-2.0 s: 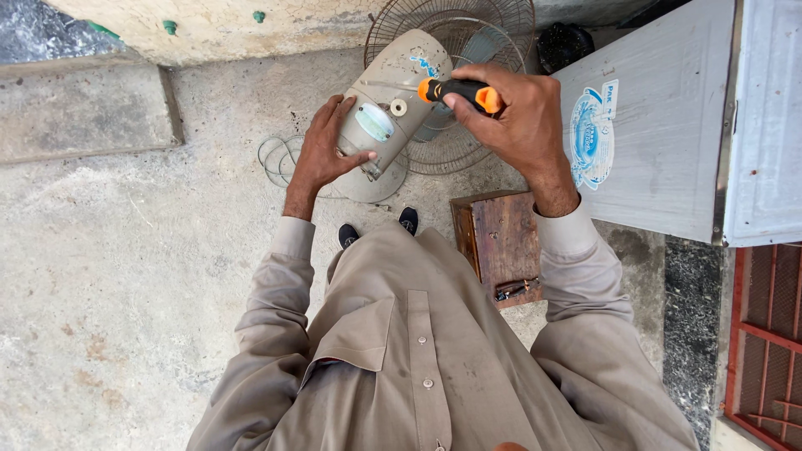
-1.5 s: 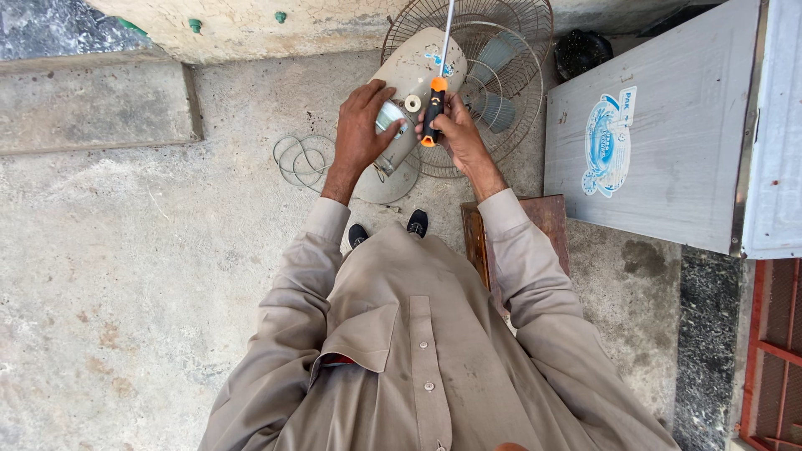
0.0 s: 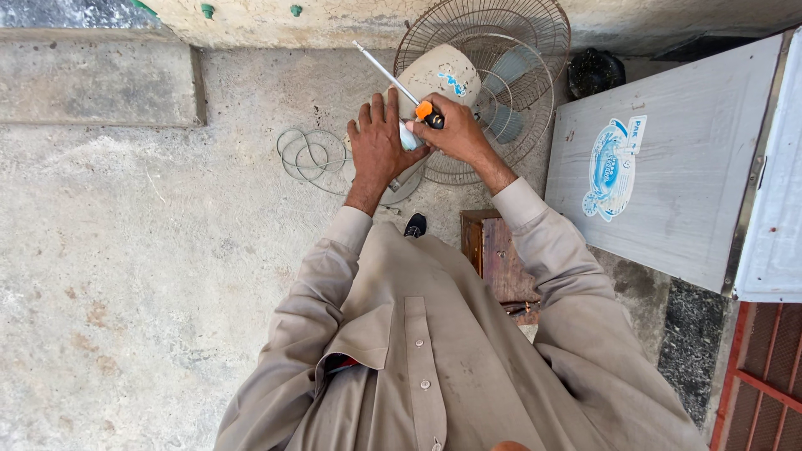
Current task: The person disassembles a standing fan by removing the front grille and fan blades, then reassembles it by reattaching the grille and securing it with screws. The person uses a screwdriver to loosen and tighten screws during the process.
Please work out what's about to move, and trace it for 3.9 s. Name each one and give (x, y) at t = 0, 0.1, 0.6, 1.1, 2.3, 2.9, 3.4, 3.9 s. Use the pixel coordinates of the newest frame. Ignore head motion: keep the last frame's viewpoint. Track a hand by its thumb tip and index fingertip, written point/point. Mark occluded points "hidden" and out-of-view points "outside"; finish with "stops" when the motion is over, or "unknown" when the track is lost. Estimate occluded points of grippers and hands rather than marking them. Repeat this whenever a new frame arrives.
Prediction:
orange and black screwdriver: (421, 108) (442, 106) (457, 130) (451, 125) (431, 109) (449, 174) (457, 182) (443, 187)
beige pedestal fan motor head: (425, 96) (425, 96) (419, 109) (411, 109) (388, 126) (407, 182) (401, 154) (395, 160)
left hand: (429, 153)/(388, 90) (428, 151)/(383, 92) (396, 117)/(378, 102) (387, 119)/(371, 103) (370, 141)/(351, 100) (366, 199)/(362, 158) (415, 152)/(395, 138) (411, 149)/(405, 143)
right hand: (412, 127)/(422, 117) (425, 117)/(440, 96) (451, 121)/(435, 139) (432, 123)/(429, 132) (420, 116)/(420, 109) (448, 181)/(436, 171) (440, 195)/(446, 160) (425, 197)/(438, 166)

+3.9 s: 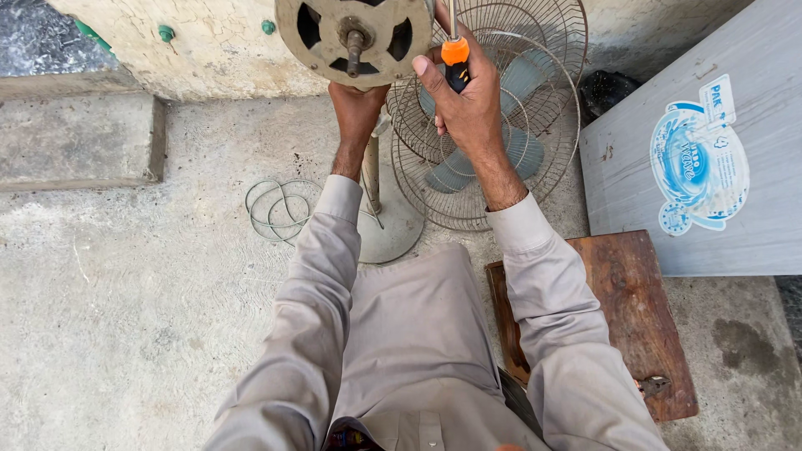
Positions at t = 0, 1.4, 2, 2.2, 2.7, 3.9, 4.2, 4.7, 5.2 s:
orange and black screwdriver: (455, 51) (502, 22) (533, 22) (542, 23) outside (547, 9) (507, 34) (527, 9) (523, 9)
beige pedestal fan motor head: (357, 25) (372, 23) (388, 31) (396, 34) (369, 17) (389, 25) (376, 39) (381, 33) (383, 32)
left hand: (391, 73)/(382, 66) (384, 67)/(364, 52) (383, 84)/(385, 78) (390, 91)/(393, 93) (378, 93)/(375, 69) (385, 83)/(380, 74) (383, 120)/(388, 100) (384, 74)/(362, 63) (391, 97)/(373, 74)
right hand: (418, 69)/(440, 12) outside (491, 19)/outside (499, 26)/outside outside (503, 26)/outside (515, 4)/outside (515, 6)/outside (509, 15)/outside

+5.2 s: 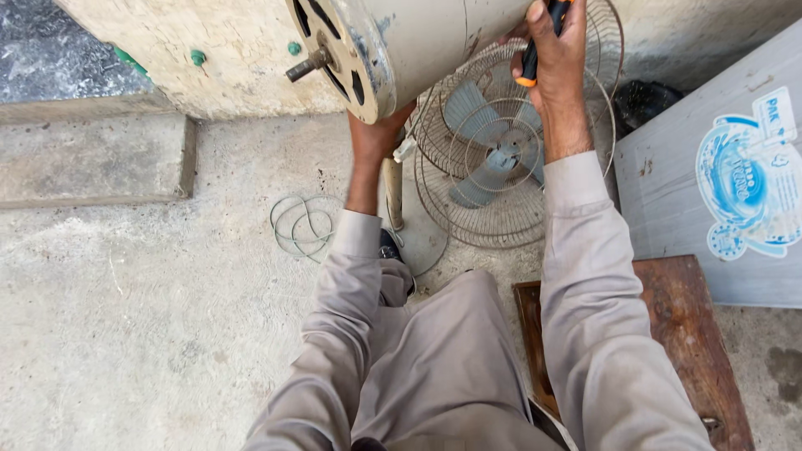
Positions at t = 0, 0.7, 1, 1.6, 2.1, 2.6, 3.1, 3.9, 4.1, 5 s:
orange and black screwdriver: (555, 13) (559, 52) (543, 74) (516, 58) (492, 44) (490, 58) (420, 131) (385, 112) (388, 103) (389, 88)
beige pedestal fan motor head: (407, 38) (397, 70) (399, 68) (351, 56) (383, 54) (399, 58) (385, 40) (322, 20) (326, 30) (258, 56)
left hand: (413, 102)/(396, 79) (413, 116)/(393, 92) (410, 110)/(404, 95) (395, 111)/(395, 97) (397, 105)/(397, 103) (406, 109)/(406, 104) (400, 90)/(397, 86) (357, 61)/(347, 57) (358, 51)/(341, 46) (315, 77)/(338, 64)
right hand: (539, 19)/outside (574, 7)/(566, 16) (561, 36)/(561, 27) unknown

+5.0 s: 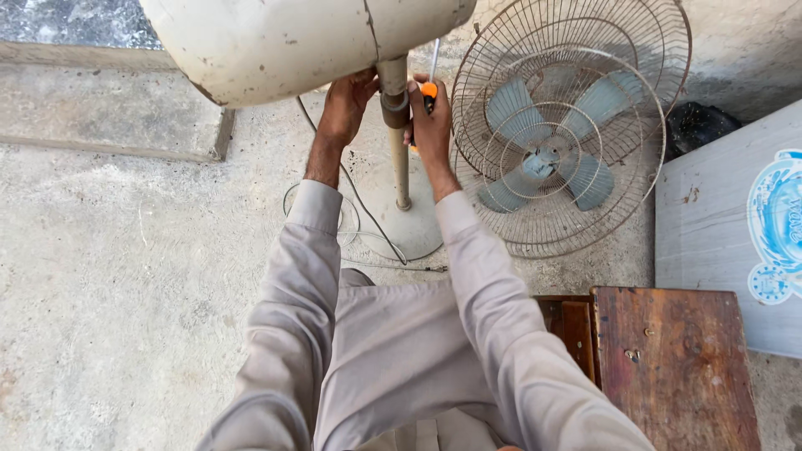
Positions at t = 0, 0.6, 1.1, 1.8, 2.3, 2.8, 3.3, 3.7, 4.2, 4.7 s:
orange and black screwdriver: (429, 89) (425, 113) (424, 109) (415, 103) (427, 87) (471, 168) (451, 175) (448, 171) (448, 174) (451, 158)
beige pedestal fan motor head: (307, 35) (325, 60) (377, 31) (306, 35) (316, 60) (357, 52) (357, 52) (357, 52) (357, 52) (377, 35)
left hand: (358, 66)/(383, 57) (308, 117)/(326, 58) (284, 46)/(355, 17) (420, 66)/(417, 66) (434, 53)/(430, 62) (435, 99)/(420, 60) (445, 108)/(411, 65) (443, 105)/(411, 68) (447, 106)/(416, 68) (427, 42)/(439, 34)
right hand: (413, 89)/(415, 84) (379, 117)/(429, 102) (383, 111)/(426, 101) (381, 120)/(415, 91) (397, 114)/(415, 72) (469, 172)/(458, 147) (449, 190)/(459, 150) (444, 187)/(452, 149) (448, 186)/(452, 150) (443, 174)/(466, 143)

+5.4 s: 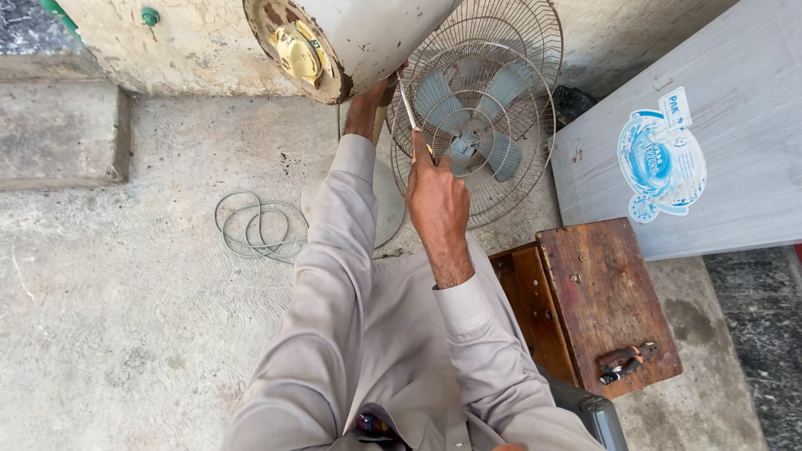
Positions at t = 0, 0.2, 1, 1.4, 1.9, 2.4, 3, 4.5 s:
orange and black screwdriver: (420, 140) (404, 148) (396, 152) (404, 175) (404, 165) (379, 150) (385, 147) (649, 244)
beige pedestal fan motor head: (351, 38) (339, 49) (324, 55) (303, 57) (297, 71) (308, 69) (308, 55) hidden
left hand: (388, 62)/(395, 54) (385, 60)/(392, 52) (373, 64)/(379, 59) (346, 70)/(352, 67) (355, 68)/(369, 68) (360, 76)/(368, 73) (357, 74)/(366, 75) (599, 257)/(613, 233)
right hand: (414, 166)/(420, 134) (411, 162)/(415, 131) (392, 161)/(395, 133) (391, 165)/(385, 178) (384, 160)/(389, 189) (373, 155)/(380, 183) (382, 153)/(381, 181) (604, 246)/(602, 236)

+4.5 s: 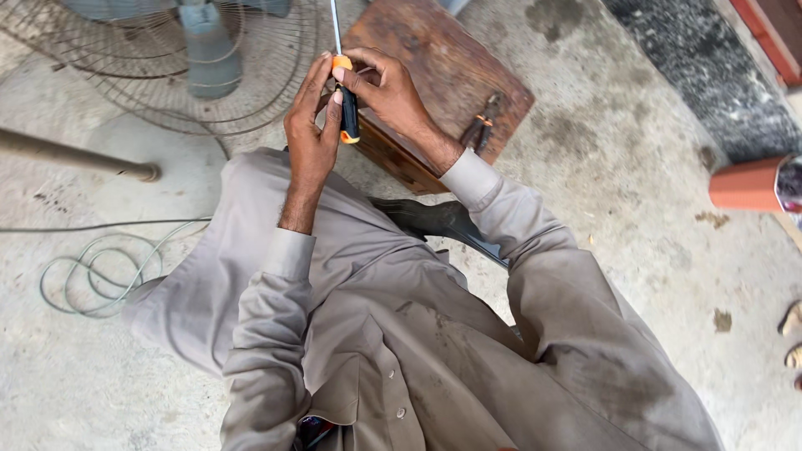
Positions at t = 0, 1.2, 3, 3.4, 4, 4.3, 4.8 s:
orange and black screwdriver: (342, 65) (486, 127) (387, 132) stops
left hand: (344, 95)/(331, 57) (473, 150)/(471, 120) outside outside unknown
right hand: (342, 75)/(339, 59) (478, 123)/(496, 116) outside outside outside outside outside

